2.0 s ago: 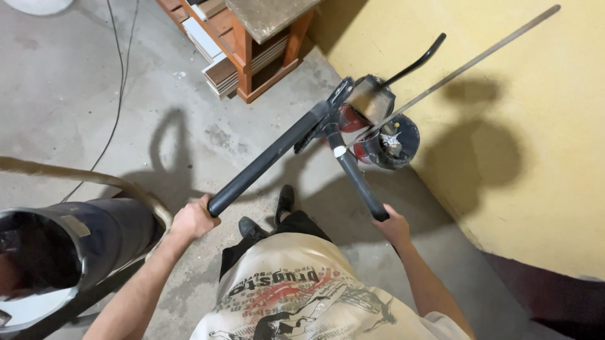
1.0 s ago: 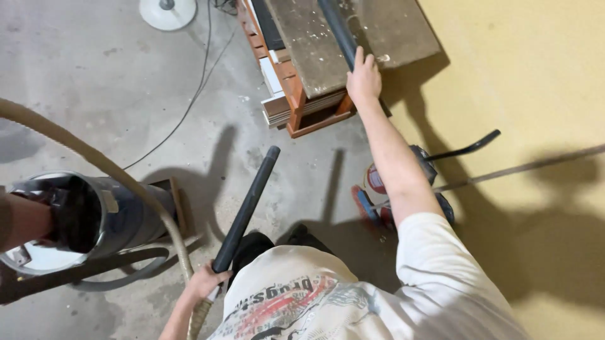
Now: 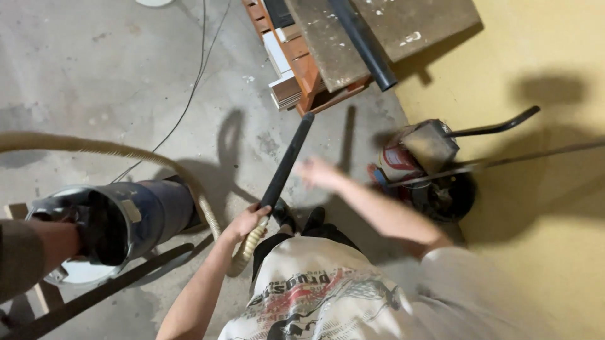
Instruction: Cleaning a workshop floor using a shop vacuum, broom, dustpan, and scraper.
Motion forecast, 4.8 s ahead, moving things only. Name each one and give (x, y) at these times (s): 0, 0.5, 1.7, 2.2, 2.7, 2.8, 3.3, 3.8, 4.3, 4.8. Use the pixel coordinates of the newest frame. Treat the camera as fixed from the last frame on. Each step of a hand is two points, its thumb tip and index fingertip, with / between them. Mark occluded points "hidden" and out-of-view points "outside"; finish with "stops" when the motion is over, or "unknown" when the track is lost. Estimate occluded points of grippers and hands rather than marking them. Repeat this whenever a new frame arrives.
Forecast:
black vacuum wand on beige hose: (286, 165) (387, 149) (411, 125) (384, 146) (358, 165) (363, 170) (335, 232) (340, 214) (387, 200) (393, 202)
shop vacuum cart with blue drum and cyclone separator: (113, 225) (113, 225) (113, 225) (113, 225) (113, 225) (113, 225) (117, 228) (123, 218) (150, 210) (163, 201)
left hand: (273, 206)/(263, 206) (334, 220)/(329, 212) (243, 231)/(240, 228) (128, 296)/(142, 295) (86, 308)/(83, 313) (62, 301)/(60, 300) (74, 287)/(72, 287) (116, 289)/(109, 288) (182, 265)/(175, 266) (205, 259)/(198, 259)
right hand: (291, 168)/(304, 163) (350, 175)/(344, 175) (383, 180)/(377, 186) unknown

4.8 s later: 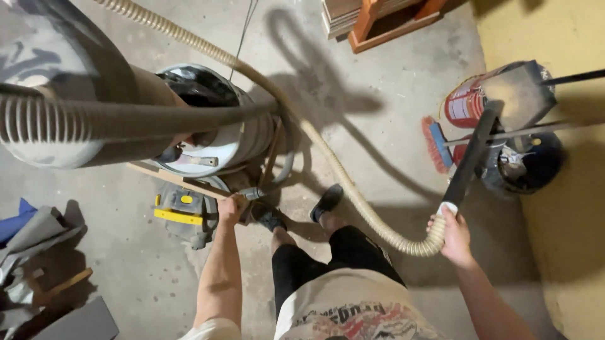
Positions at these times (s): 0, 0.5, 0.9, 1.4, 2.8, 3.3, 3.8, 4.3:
black vacuum wand on beige hose: (473, 156) (448, 170) (444, 156) (429, 126) (432, 112) (450, 74) (490, 58) (523, 43)
shop vacuum cart with blue drum and cyclone separator: (203, 123) (256, 122) (274, 126) (259, 135) stops
left hand: (241, 191)/(234, 190) (264, 198)/(259, 193) (268, 200)/(261, 196) (264, 210)/(262, 214) (443, 150)/(422, 150) (457, 106)/(439, 103) (494, 86)/(474, 81) (516, 60)/(500, 60)
right hand: (442, 205)/(443, 208) (419, 220)/(422, 221) (419, 200)/(428, 197) (416, 153)/(415, 154) (423, 138)/(421, 141) (431, 99)/(427, 106) (463, 84)/(460, 92) (490, 63)/(485, 73)

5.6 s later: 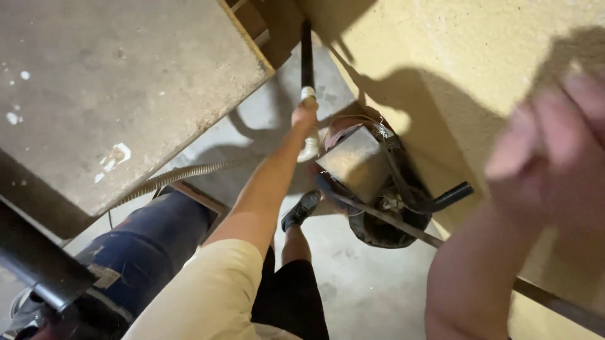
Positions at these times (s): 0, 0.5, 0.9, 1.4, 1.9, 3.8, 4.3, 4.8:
black vacuum wand on beige hose: (306, 57) (276, 9) (277, 8) (298, 35) (309, 57) hidden (272, 7) (287, 35)
left hand: (315, 104)/(310, 108) (281, 42)/(286, 42) (280, 44)/(283, 44) (298, 78)/(302, 87) (304, 98)/(306, 106) (285, 16)/(283, 10) (297, 39)/(290, 41) (321, 87)/(306, 84)

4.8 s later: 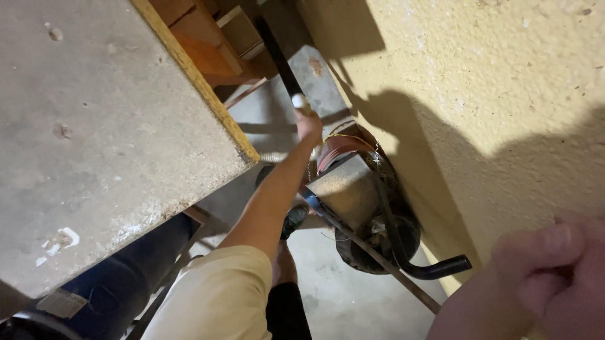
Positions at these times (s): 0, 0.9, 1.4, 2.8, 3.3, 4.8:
black vacuum wand on beige hose: (278, 57) (290, 101) (310, 103) (278, 137) (290, 151) (293, 130)
left hand: (310, 114)/(295, 108) (291, 165)/(283, 152) (298, 158)/(289, 144) (308, 228)/(279, 202) (353, 243)/(316, 199) (284, 211)/(271, 195)
right hand: (578, 230)/(553, 221) (549, 216)/(560, 208) (564, 205)/(570, 191) (283, 192)/(293, 166) (309, 200)/(317, 166) (290, 165)/(299, 159)

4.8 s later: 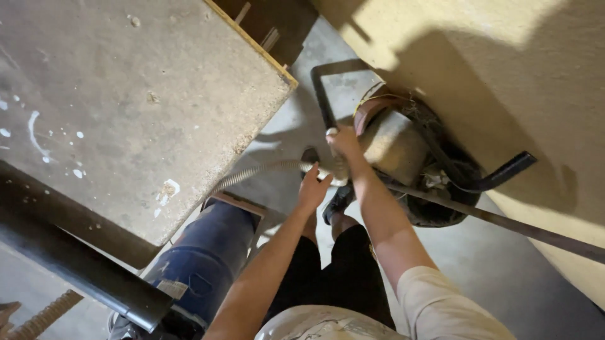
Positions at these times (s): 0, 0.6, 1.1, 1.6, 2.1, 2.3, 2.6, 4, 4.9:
black vacuum tube with floor nozzle: (76, 269) (76, 269) (76, 269) (76, 269) (76, 269) (76, 269) (76, 269) outside outside
black vacuum wand on beige hose: (322, 99) (348, 112) (354, 107) (308, 130) (289, 178) (286, 173) (319, 194) outside outside
left hand: (331, 173)/(316, 163) (314, 184)/(297, 172) (294, 173)/(281, 157) (302, 194)/(295, 185) (302, 233)/(294, 222) (307, 256)/(294, 237) (312, 321)/(299, 291) outside outside
right hand: (327, 134)/(334, 127) (325, 132)/(339, 134) (326, 124)/(332, 128) (296, 159)/(306, 160) (292, 205)/(297, 201) (291, 230)/(304, 216) (292, 273)/(303, 260) (95, 304)/(112, 270) outside

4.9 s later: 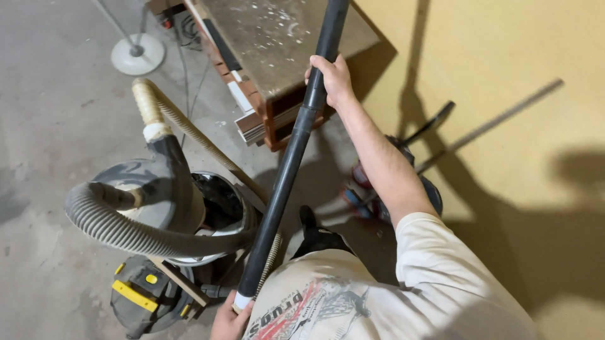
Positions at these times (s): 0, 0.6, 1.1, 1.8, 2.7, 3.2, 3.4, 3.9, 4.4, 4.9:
black vacuum tube with floor nozzle: (329, 38) (421, 167) (547, 281) (466, 323) (306, 309) (248, 305) (244, 299) (254, 269) stops
black vacuum wand on beige hose: (276, 208) (300, 271) outside outside (255, 319) (199, 312) (187, 306) (182, 278) stops
left hand: (253, 301)/(249, 297) outside outside outside outside (180, 296)/(160, 296) (169, 291)/(151, 289) (166, 278)/(165, 269) (172, 288)/(166, 278) outside
right hand: (310, 59)/(320, 56) (430, 174)/(427, 166) (523, 320)/(520, 303) (417, 329)/(415, 337) (292, 288)/(289, 293) (299, 307)/(303, 310) (326, 334)/(331, 336) outside outside outside

